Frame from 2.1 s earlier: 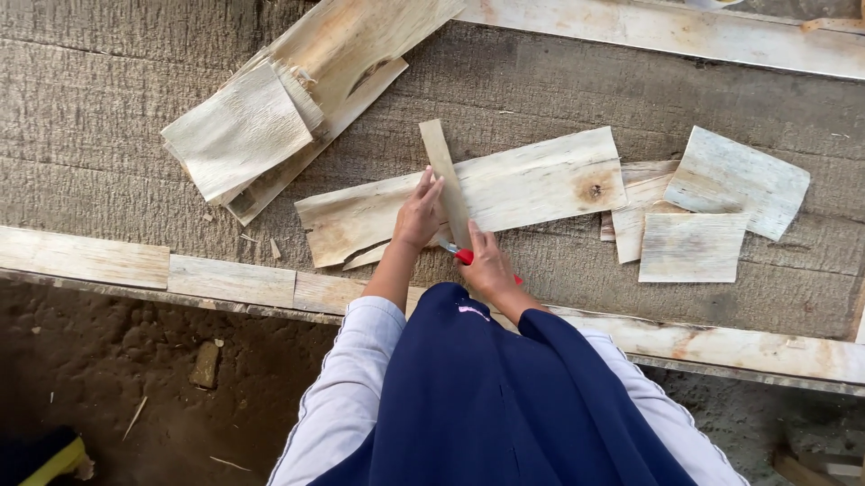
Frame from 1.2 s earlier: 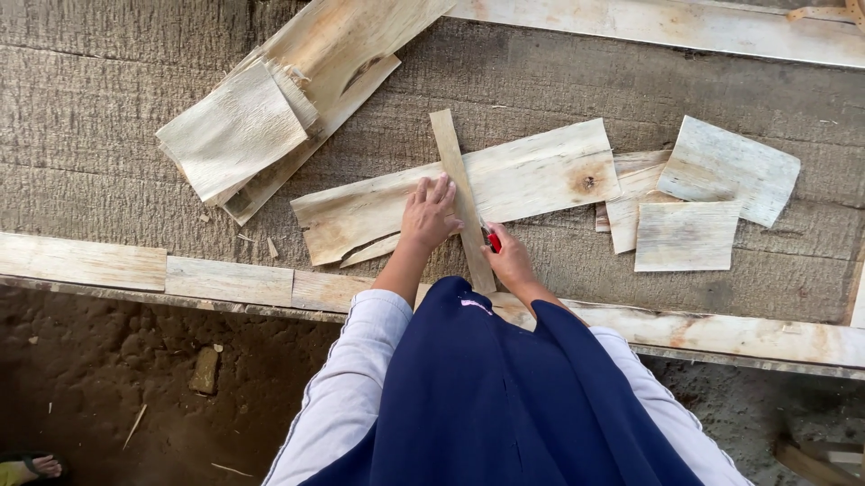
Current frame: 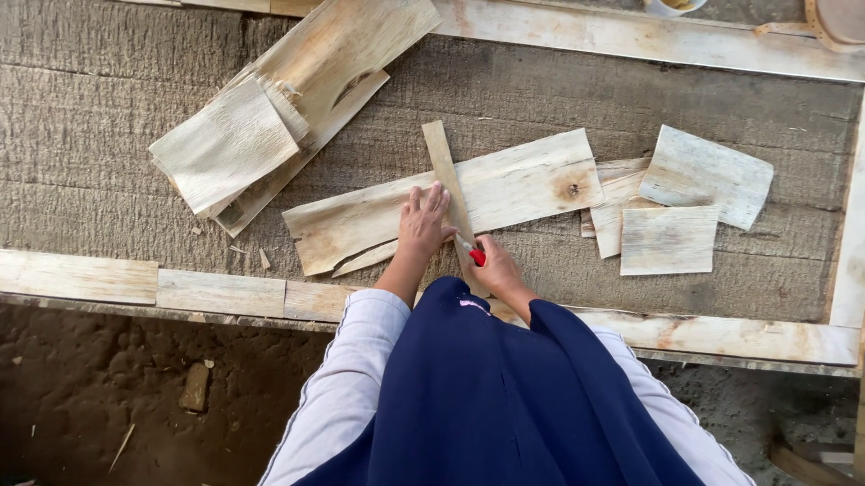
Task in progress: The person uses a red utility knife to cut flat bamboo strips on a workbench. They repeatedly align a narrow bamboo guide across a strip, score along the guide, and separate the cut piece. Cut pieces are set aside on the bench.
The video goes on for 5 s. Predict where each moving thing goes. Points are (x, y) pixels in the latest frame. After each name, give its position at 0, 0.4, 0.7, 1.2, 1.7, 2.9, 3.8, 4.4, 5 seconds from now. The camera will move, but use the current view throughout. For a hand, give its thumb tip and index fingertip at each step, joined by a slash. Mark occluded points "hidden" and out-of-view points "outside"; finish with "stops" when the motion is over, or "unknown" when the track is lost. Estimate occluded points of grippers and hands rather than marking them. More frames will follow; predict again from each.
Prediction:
red utility knife: (477, 257) (492, 246) (520, 214) (513, 215) (530, 225) (507, 221) (467, 199) (477, 239) (484, 256)
right hand: (467, 265)/(473, 243) (477, 254)/(479, 234) (507, 225)/(515, 196) (504, 226)/(510, 199) (519, 224)/(528, 219) (493, 209)/(505, 200) (454, 195)/(465, 189) (477, 251)/(484, 231) (486, 274)/(490, 264)

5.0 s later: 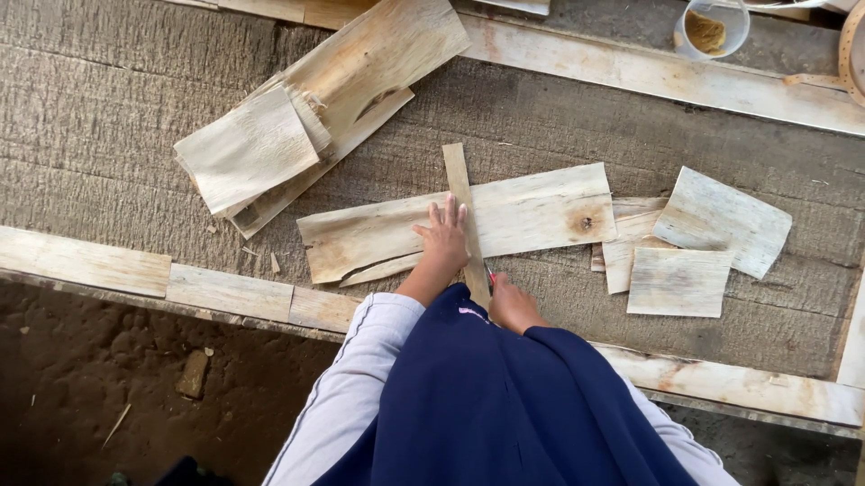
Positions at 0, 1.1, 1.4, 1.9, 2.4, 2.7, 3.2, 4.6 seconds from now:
red utility knife: (493, 282) (483, 219) (484, 233) (488, 267) (494, 249) (478, 204) (479, 230) (487, 253)
right hand: (493, 300)/(498, 290) (474, 223)/(484, 214) (481, 245)/(487, 235) (490, 284)/(493, 274) (491, 258)/(498, 254) (473, 217)/(484, 207) (480, 245)/(487, 236) (482, 269)/(491, 262)

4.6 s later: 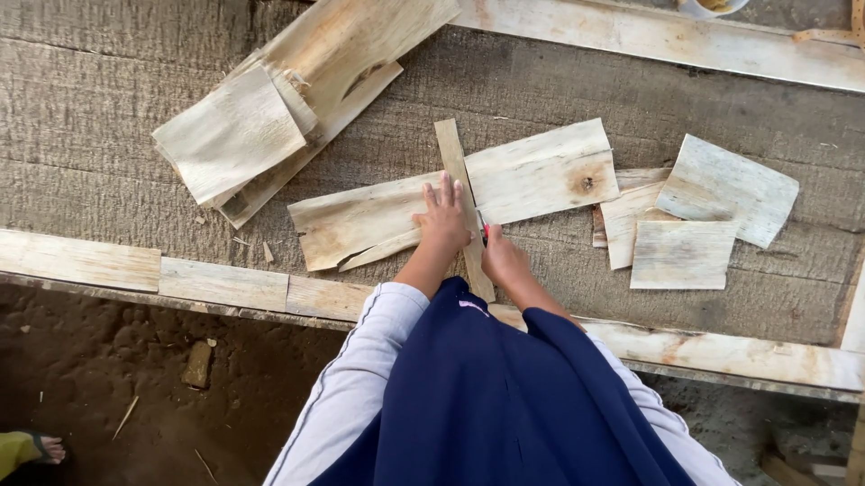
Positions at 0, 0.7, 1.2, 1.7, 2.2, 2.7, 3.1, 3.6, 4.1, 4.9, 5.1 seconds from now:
red utility knife: (485, 234) (483, 236) (483, 238) (483, 237) (487, 248) (485, 249) (490, 253) stops
right hand: (481, 250)/(490, 243) (482, 254)/(490, 243) (486, 255)/(489, 247) (489, 257)/(488, 249) (493, 267)/(492, 260) (492, 270)/(497, 251) (489, 270)/(497, 255) stops

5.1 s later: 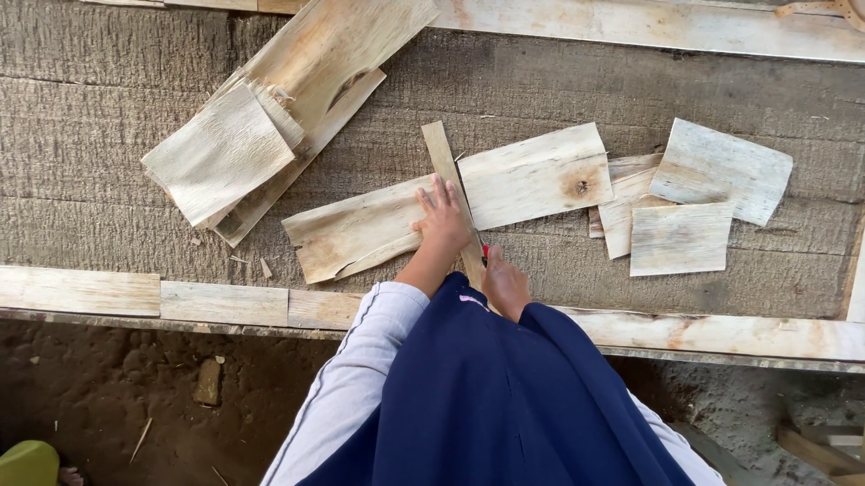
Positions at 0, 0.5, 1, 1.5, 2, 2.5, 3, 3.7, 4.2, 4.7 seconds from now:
red utility knife: (485, 254) (484, 252) (484, 250) (485, 254) (482, 251) (485, 250) (483, 248) (499, 252) (510, 228) (501, 249)
narrow bamboo guide stick: (458, 208) (458, 211) (459, 210) (460, 212) (459, 210) (458, 207) (459, 214) (460, 210) (457, 208) (464, 180)
left hand: (469, 236)/(450, 187) (468, 235)/(451, 188) (461, 232)/(450, 187) (462, 235)/(452, 189) (458, 236)/(450, 187) (457, 231)/(450, 186) (466, 238)/(450, 187) (468, 234)/(462, 187) (470, 233)/(476, 211) (457, 239)/(450, 198)
right hand: (486, 271)/(494, 256) (489, 270)/(494, 249) (481, 270)/(490, 242) (484, 266)/(494, 243) (486, 266)/(492, 248) (484, 267)/(495, 247) (491, 262)/(493, 260) (503, 266)/(506, 258) (501, 239)/(510, 235) (481, 251)/(489, 242)

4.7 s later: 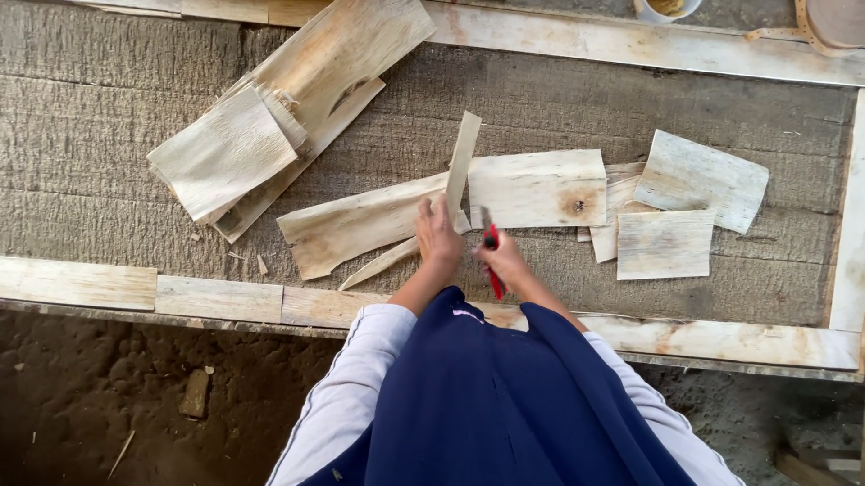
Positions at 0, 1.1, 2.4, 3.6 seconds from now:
red utility knife: (492, 251) (488, 239) (504, 268) (504, 268)
narrow bamboo guide stick: (457, 182) (562, 179) (564, 185) (609, 179)
bamboo piece with dark knot: (537, 189) (537, 189) (542, 186) (540, 145)
left hand: (450, 240)/(444, 200) (466, 230)/(467, 229) (488, 227)/(488, 196) (472, 177)/(476, 172)
right hand: (472, 253)/(480, 245) (486, 246)/(491, 241) (514, 232)/(532, 221) (565, 212)/(595, 202)

